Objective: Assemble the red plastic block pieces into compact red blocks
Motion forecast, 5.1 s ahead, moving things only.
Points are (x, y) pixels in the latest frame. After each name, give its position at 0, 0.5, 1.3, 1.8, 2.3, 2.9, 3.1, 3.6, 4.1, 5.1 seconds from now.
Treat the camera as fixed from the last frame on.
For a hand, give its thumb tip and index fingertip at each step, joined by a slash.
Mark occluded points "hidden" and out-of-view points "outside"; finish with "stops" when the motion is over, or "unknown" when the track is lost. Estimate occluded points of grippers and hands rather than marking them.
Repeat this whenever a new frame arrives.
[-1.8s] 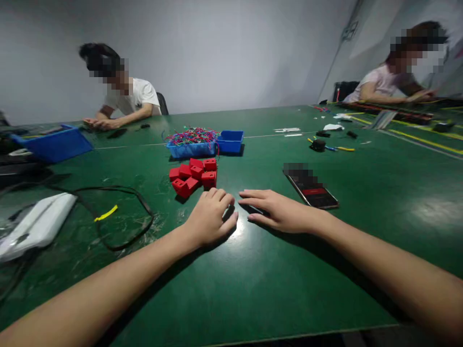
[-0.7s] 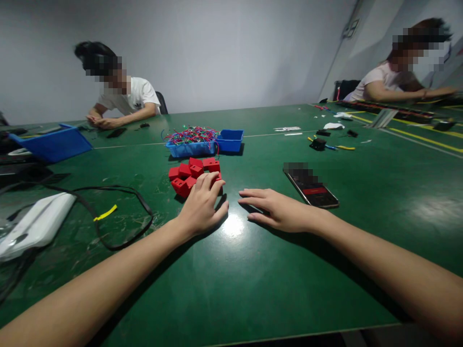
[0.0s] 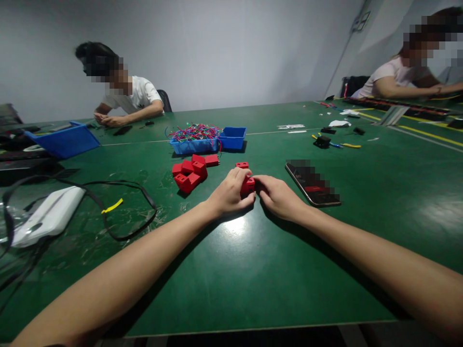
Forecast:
red U-shaped block piece with holes: (246, 180) (262, 184) (255, 186) stops
left hand: (253, 192)/(254, 179) (262, 202)/(260, 189) (251, 188)/(253, 187) (251, 187)/(250, 189) (249, 184)/(248, 191) (252, 184)/(249, 190) (250, 184)/(251, 191) (249, 187)/(250, 190) (248, 185)/(250, 190) (249, 183)/(248, 194)
right hand: (259, 190)/(248, 183) (255, 179)/(255, 179) (255, 181)/(250, 169) (255, 183)/(249, 170) (254, 183)/(249, 170) (254, 184)/(249, 171) (254, 184)/(249, 171) (256, 183)/(249, 172) (256, 184)/(250, 172) (254, 187)/(249, 172)

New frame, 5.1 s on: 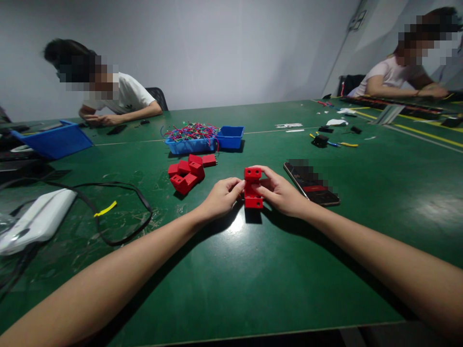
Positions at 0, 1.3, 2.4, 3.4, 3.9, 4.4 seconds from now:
red U-shaped block piece with holes: (253, 188) (252, 188) (253, 189) (250, 192) (247, 199) (243, 195)
red block piece with flat square face: (184, 183) (182, 183) hidden (231, 189) (260, 168) (259, 167)
red block piece with raised ends: (202, 162) (202, 159) (225, 161) stops
left hand: (247, 183)/(246, 194) (225, 184)/(220, 169) (200, 169)/(187, 165) (239, 194)/(236, 166) (250, 223)/(253, 175) (247, 221)/(248, 173)

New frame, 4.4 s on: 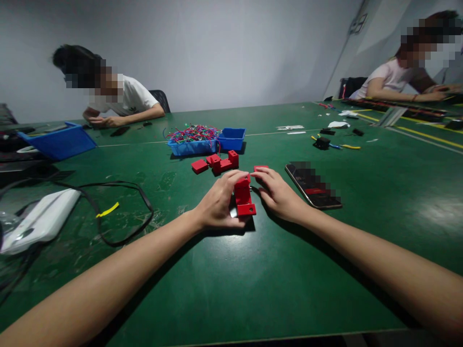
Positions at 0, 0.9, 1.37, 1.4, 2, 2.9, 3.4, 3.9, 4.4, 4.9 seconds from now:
red block piece with flat square face: (260, 170) (262, 185) (264, 178) (263, 178) (260, 177) (259, 177) (261, 176) (264, 176) (260, 180) (258, 180)
left hand: (248, 223)/(249, 175) (244, 212)/(241, 168) stops
right hand: (260, 190)/(248, 176) (258, 192)/(253, 178) (266, 165)/(263, 172) (266, 165)/(263, 172) (260, 185)/(263, 175) (261, 176)/(263, 163) (260, 189)/(264, 167) (265, 191)/(267, 167) (262, 193)/(262, 169) (256, 192)/(256, 171)

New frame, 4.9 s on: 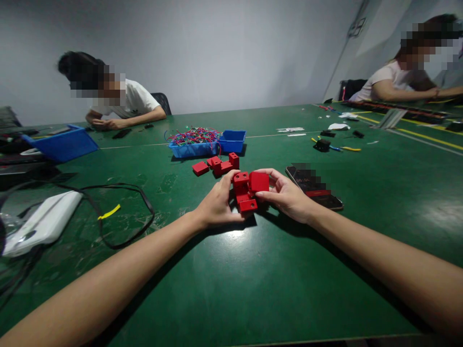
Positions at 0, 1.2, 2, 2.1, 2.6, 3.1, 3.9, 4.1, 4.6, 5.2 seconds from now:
right hand: (257, 195)/(257, 174) (253, 196)/(256, 177) (261, 174)/(263, 170) (258, 180)/(265, 171) (259, 187)/(258, 171) (262, 197)/(265, 180) (258, 185)/(261, 171) (255, 187)/(256, 178) (254, 195)/(262, 188) (254, 182)/(258, 182)

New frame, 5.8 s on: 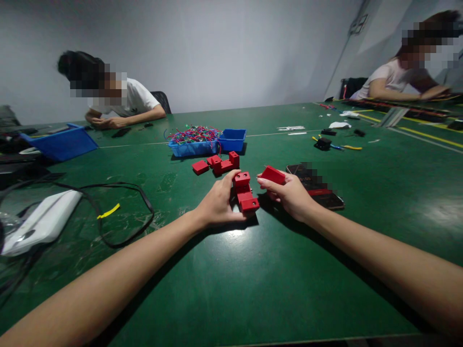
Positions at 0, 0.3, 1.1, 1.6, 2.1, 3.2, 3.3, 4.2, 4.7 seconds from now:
red block piece with flat square face: (273, 177) (267, 177) (267, 179) (262, 183) (266, 182) (264, 180) (263, 183) (270, 181) (268, 185)
right hand: (259, 179)/(262, 180) (257, 179)/(260, 184) (259, 182)/(258, 172) (257, 187)/(258, 178) (259, 187)/(266, 179) (256, 184)/(257, 181) (255, 187)/(257, 184) (254, 186)/(252, 176) (259, 195)/(252, 176)

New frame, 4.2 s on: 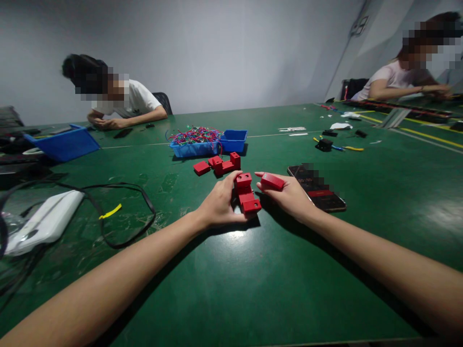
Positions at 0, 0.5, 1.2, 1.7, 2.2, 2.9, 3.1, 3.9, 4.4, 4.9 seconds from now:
red block piece with flat square face: (272, 182) (270, 186) (270, 181) (260, 186) (262, 184) (263, 186) (264, 184) (264, 181) (264, 183) (269, 187)
right hand: (256, 187)/(254, 177) (261, 196)/(253, 177) (257, 187)/(261, 178) (258, 195)/(257, 180) (259, 192)/(265, 176) (259, 197)/(257, 186) (258, 190)/(261, 183) (257, 187)/(253, 177) (260, 191)/(257, 171) (263, 180)/(259, 170)

